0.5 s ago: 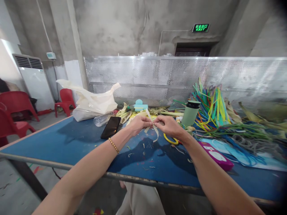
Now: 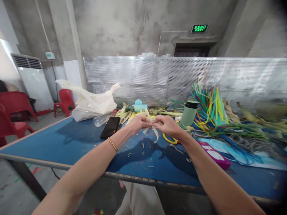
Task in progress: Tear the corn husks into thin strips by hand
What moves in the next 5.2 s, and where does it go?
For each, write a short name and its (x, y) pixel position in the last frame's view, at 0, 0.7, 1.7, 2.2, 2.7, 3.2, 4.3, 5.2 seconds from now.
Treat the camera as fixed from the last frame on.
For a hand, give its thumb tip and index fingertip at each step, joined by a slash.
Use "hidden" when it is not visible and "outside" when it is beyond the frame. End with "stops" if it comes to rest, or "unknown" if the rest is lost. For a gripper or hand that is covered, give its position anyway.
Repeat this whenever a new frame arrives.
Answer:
pale knotted corn husk strips: (152, 123) (148, 116) stops
left hand: (154, 125)/(152, 126) (149, 116)/(148, 115) (151, 119)/(150, 120) (151, 118)/(147, 118) (151, 118)/(147, 117) (151, 118)/(148, 117) (152, 119)/(151, 119) (152, 117)/(151, 118)
right hand: (155, 125)/(154, 127) (151, 119)/(150, 121) (151, 120)/(151, 124) (149, 119)/(152, 125) (150, 123)/(152, 125) (150, 122)/(152, 125) (150, 120)/(152, 122) (150, 119)/(151, 120)

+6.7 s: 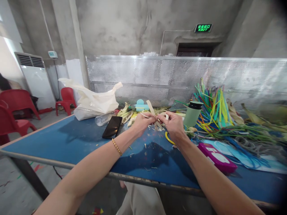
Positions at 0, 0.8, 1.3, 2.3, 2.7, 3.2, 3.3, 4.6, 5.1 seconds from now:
left hand: (159, 119)/(158, 122) (158, 118)/(155, 118) (159, 118)/(159, 120) (161, 120)/(160, 123) (162, 123)/(159, 124) (160, 122)/(160, 124) (160, 121)/(159, 122) (162, 124)/(156, 129) (160, 122)/(154, 128)

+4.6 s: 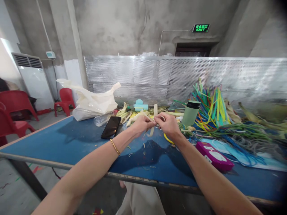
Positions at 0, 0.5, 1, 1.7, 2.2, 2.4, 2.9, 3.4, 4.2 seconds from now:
pale knotted corn husk strips: (155, 121) (155, 119) (153, 120) (152, 120) (150, 117) (151, 117) (150, 117) (148, 115) (155, 122)
left hand: (160, 124)/(154, 128) (158, 121)/(152, 127) (156, 120)/(154, 125) (155, 122)/(152, 124) (153, 118)/(151, 119) (154, 118)/(152, 119) (153, 119)/(151, 119) (151, 115)/(149, 117) (159, 123)/(157, 126)
right hand: (155, 118)/(156, 121) (155, 117)/(155, 122) (154, 120)/(156, 123) (154, 121)/(156, 123) (156, 115)/(157, 121) (151, 121)/(155, 125) (149, 122)/(154, 127) (150, 124)/(154, 129) (155, 117)/(159, 123)

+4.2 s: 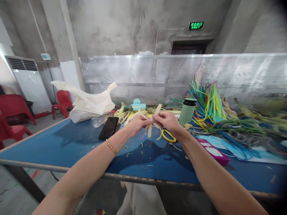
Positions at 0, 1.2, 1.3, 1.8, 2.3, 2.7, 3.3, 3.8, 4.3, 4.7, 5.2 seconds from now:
left hand: (156, 121)/(154, 125) (157, 125)/(153, 128) (155, 124)/(153, 126) (154, 125)/(152, 127) (154, 127)/(152, 130) (154, 128)/(152, 130) (156, 127)/(153, 128) (155, 123)/(152, 124) (156, 126)/(152, 127) (158, 128)/(154, 129) (157, 131)/(152, 131)
right hand: (152, 116)/(156, 122) (154, 113)/(160, 121) (156, 112)/(161, 120) (152, 120)/(153, 122) (153, 119)/(153, 120) (153, 122)/(154, 122) (153, 120)/(155, 121) (154, 118)/(153, 119) (154, 118)/(152, 120) (153, 117)/(152, 119) (151, 118)/(150, 120)

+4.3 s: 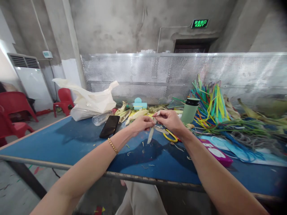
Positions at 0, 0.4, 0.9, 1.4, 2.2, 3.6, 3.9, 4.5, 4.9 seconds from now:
pale knotted corn husk strips: (154, 122) (156, 124) (155, 124) (155, 122) (149, 119) (153, 121) (153, 122) (148, 114) (148, 116)
left hand: (157, 125)/(154, 126) (160, 128)/(156, 129) (159, 130)/(153, 131) (155, 126)/(154, 124) (153, 120)/(151, 121) (155, 124)/(153, 125) (155, 125)/(153, 126) (151, 115)/(149, 115) (152, 117)/(149, 118)
right hand: (155, 118)/(154, 119) (155, 116)/(154, 119) (152, 118)/(151, 120) (156, 113)/(155, 115) (152, 119)/(152, 122) (154, 120)/(155, 121) (153, 120)/(155, 122) (149, 119)/(151, 125) (151, 119)/(154, 125)

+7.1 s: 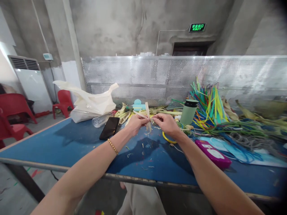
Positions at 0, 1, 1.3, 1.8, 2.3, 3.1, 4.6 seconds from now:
pale knotted corn husk strips: (149, 118) (151, 121) (153, 121) (154, 123) (155, 123) (154, 123) (153, 124)
left hand: (153, 120)/(150, 121) (155, 124)/(153, 125) (155, 124)/(153, 125) (155, 127)/(153, 127) (156, 126)/(154, 127) (157, 129)/(154, 132) (156, 129)/(153, 130)
right hand: (153, 118)/(152, 120) (153, 119)/(154, 122) (155, 119)/(156, 122) (153, 121)/(155, 124) (154, 117)/(157, 123) (153, 118)/(158, 124) (151, 120)/(153, 121)

